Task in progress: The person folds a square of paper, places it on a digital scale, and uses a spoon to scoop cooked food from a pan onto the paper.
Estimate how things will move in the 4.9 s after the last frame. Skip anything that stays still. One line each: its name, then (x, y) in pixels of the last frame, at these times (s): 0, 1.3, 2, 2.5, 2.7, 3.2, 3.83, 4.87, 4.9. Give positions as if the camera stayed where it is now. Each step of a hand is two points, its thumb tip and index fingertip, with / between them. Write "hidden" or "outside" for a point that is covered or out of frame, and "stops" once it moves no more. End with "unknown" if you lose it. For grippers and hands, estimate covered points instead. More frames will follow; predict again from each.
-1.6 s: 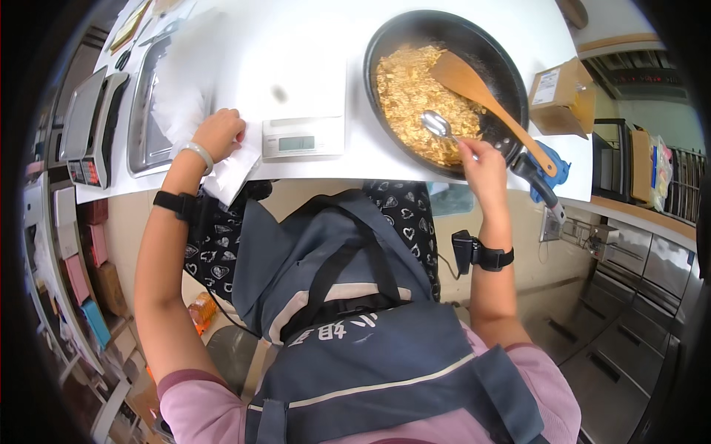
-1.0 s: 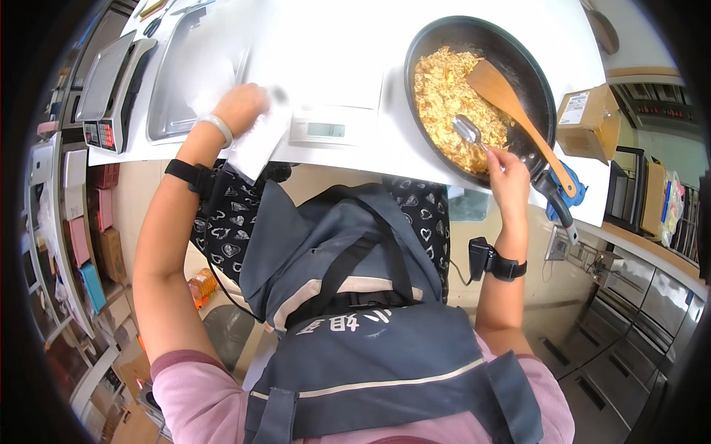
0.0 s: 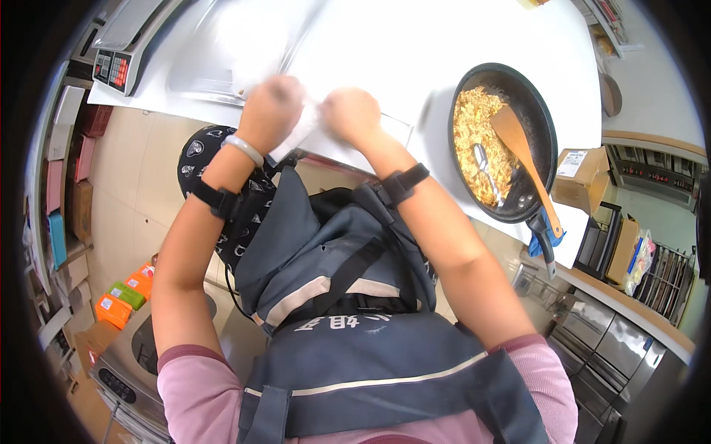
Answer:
white paper pouch: (308, 118) (382, 167) (390, 181) (377, 187) (378, 188) (388, 195) (390, 190) (383, 188) (383, 187)
left hand: (299, 98)/(300, 91) (383, 182)/(376, 183) (390, 197)/(383, 193) (367, 178)/(363, 174) (366, 173)/(362, 168) (387, 188)/(380, 180) (384, 202)/(381, 197) stops
right hand: (322, 107)/(331, 106) (393, 177)/(393, 168) (397, 189)/(391, 188) (401, 192)/(396, 190) (399, 195)/(398, 197) (388, 207)/(397, 205) (380, 221)/(395, 215) (396, 197)/(395, 185) (394, 198)/(392, 185)

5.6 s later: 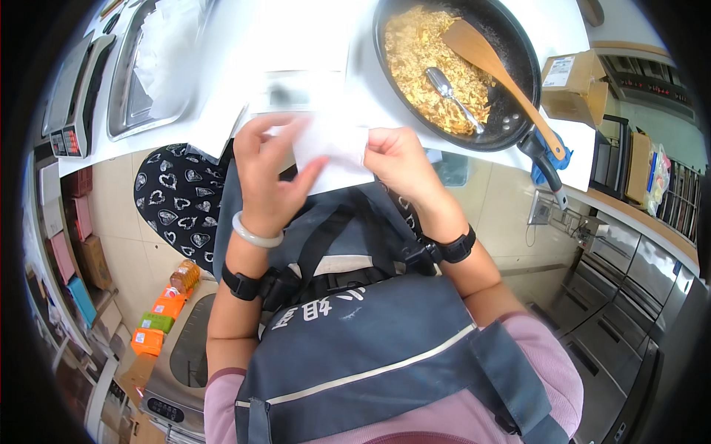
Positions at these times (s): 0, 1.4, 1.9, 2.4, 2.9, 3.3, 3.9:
small metal spoon: (450, 94) (450, 94) (450, 94) (450, 94) (450, 94) (442, 94) (447, 71)
white paper pouch: (332, 153) (384, 136) (398, 133) (417, 129) (403, 121) (379, 92) (375, 93)
left hand: (316, 148)/(304, 120) (382, 149)/(403, 122) (393, 122)/(410, 104) (408, 136)/(432, 109) (395, 115)/(403, 108) (363, 79)/(364, 73) (360, 84)/(358, 77)
right hand: (353, 150)/(347, 153) (390, 133)/(381, 134) (407, 126)/(387, 109) (414, 127)/(399, 106) (414, 126)/(397, 116) (457, 109)/(461, 103) (465, 83)/(464, 83)

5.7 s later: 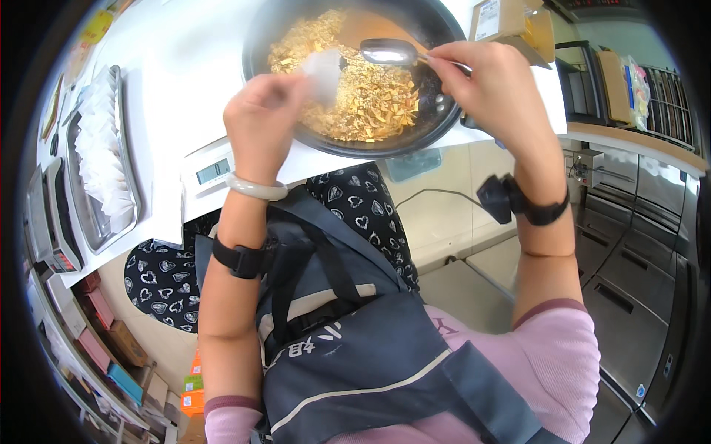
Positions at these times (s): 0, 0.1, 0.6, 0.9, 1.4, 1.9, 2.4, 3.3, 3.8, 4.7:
small metal spoon: (409, 55) (399, 71) (382, 87) (397, 69) (391, 73) (396, 90) (400, 70) (372, 81) (381, 85) (384, 84)
white paper pouch: (320, 75) (308, 74) (303, 85) (317, 91) (328, 92) (192, 77) (194, 120) (192, 140) (192, 123) (167, 140)
left hand: (308, 86)/(305, 79) (293, 86)/(289, 79) (281, 95)/(278, 91) (296, 97)/(294, 91) (311, 93)/(309, 87) (183, 94)/(179, 83) (178, 116)/(174, 103) (175, 169)/(174, 160) (206, 122)/(182, 90) (162, 134)/(166, 120)
right hand: (435, 64)/(436, 66) (421, 71)/(422, 69) (398, 90)/(397, 90) (424, 74)/(413, 72) (423, 77)/(419, 77) (416, 94)/(416, 90) (407, 74)/(407, 72) (407, 84)/(397, 75) (409, 91)/(404, 83) (407, 92)/(401, 85)

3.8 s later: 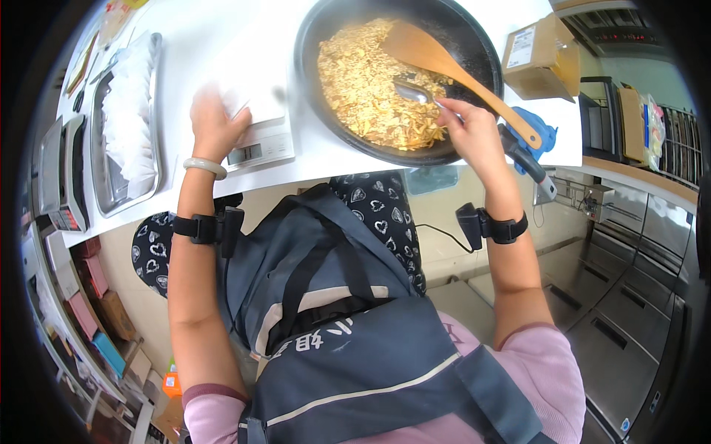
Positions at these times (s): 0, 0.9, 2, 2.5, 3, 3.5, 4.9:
small metal spoon: (424, 98) (427, 97) (412, 84) (419, 92) (425, 94) (421, 95) (383, 179)
white paper pouch: (231, 102) (204, 113) (294, 156) (312, 161) (318, 167) (333, 181) (346, 182)
left hand: (244, 104)/(226, 68) (200, 107)/(206, 94) (287, 158)/(300, 125) (313, 171)/(317, 133) (340, 181)/(337, 143) (344, 184)/(346, 147) (348, 195)/(354, 172)
right hand: (447, 108)/(442, 99) (444, 108)/(438, 101) (407, 95)/(404, 95) (423, 108)/(423, 111) (468, 177)/(470, 179) (445, 110)/(447, 104) (417, 175)/(411, 170)

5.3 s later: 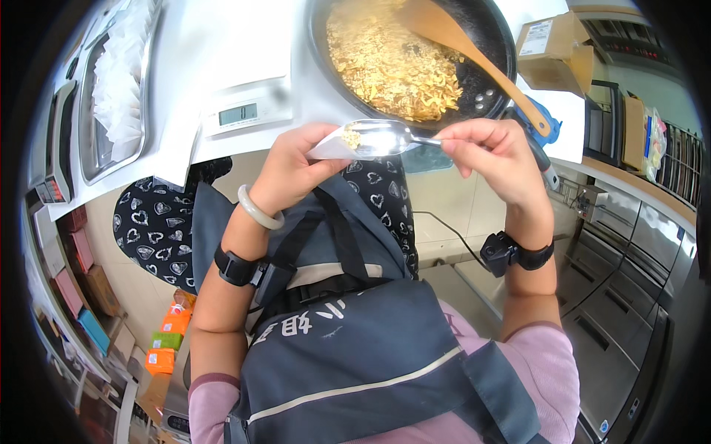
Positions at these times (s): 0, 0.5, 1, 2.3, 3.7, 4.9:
small metal spoon: (400, 138) (448, 85) (433, 81) (418, 67) stops
white paper pouch: (337, 143) (261, 100) (105, 140) hidden hidden hidden
white paper pouch: hidden hidden hidden (195, 127) (212, 114) (230, 142)
left hand: (349, 159)/(351, 139) (243, 100)/(270, 94) (101, 138)/(95, 139) (190, 142)/(180, 129) (191, 140)/(205, 133) (248, 161)/(242, 168)
right hand: (447, 141)/(437, 139) (474, 99)/(480, 93) (458, 98)/(457, 94) (200, 102)/(200, 88) (225, 83)/(235, 82) (240, 163)/(242, 128)

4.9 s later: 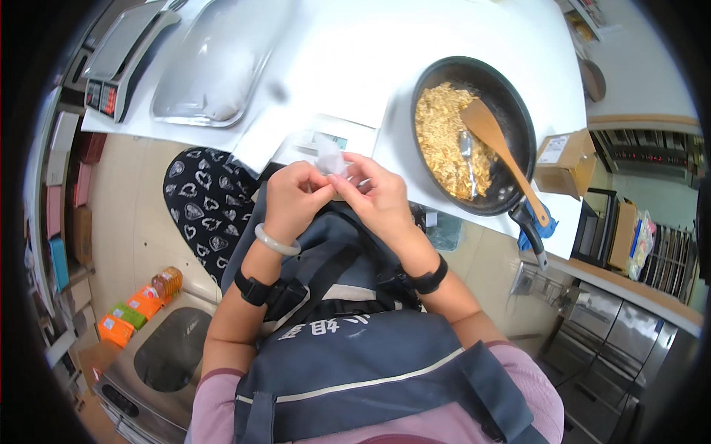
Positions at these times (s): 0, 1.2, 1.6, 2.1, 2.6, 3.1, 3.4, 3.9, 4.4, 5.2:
small metal spoon: (468, 158) (468, 158) (468, 158) (464, 155) (479, 154) (472, 181) (481, 175) (499, 173) (502, 168) (483, 169)
white paper pouch: (330, 159) (354, 185) (381, 203) (399, 175) (399, 170) (405, 163) (427, 150) (458, 154) (471, 159) (340, 95)
left hand: (335, 180)/(328, 183) (345, 170)/(340, 158) (388, 208)/(396, 198) (397, 159)/(399, 154) (395, 159)/(396, 155) (399, 157)/(403, 151) (419, 143)/(423, 135) (455, 144)/(459, 140) (466, 159)/(470, 154) (346, 80)/(341, 71)
right hand: (335, 178)/(346, 153) (363, 185)/(355, 188) (383, 204)/(373, 198) (470, 176)/(474, 170) (496, 174)/(494, 169) (486, 189)/(481, 185) (499, 185)/(491, 182) (521, 186)/(512, 181) (528, 174)/(524, 172) (500, 183)/(494, 179)

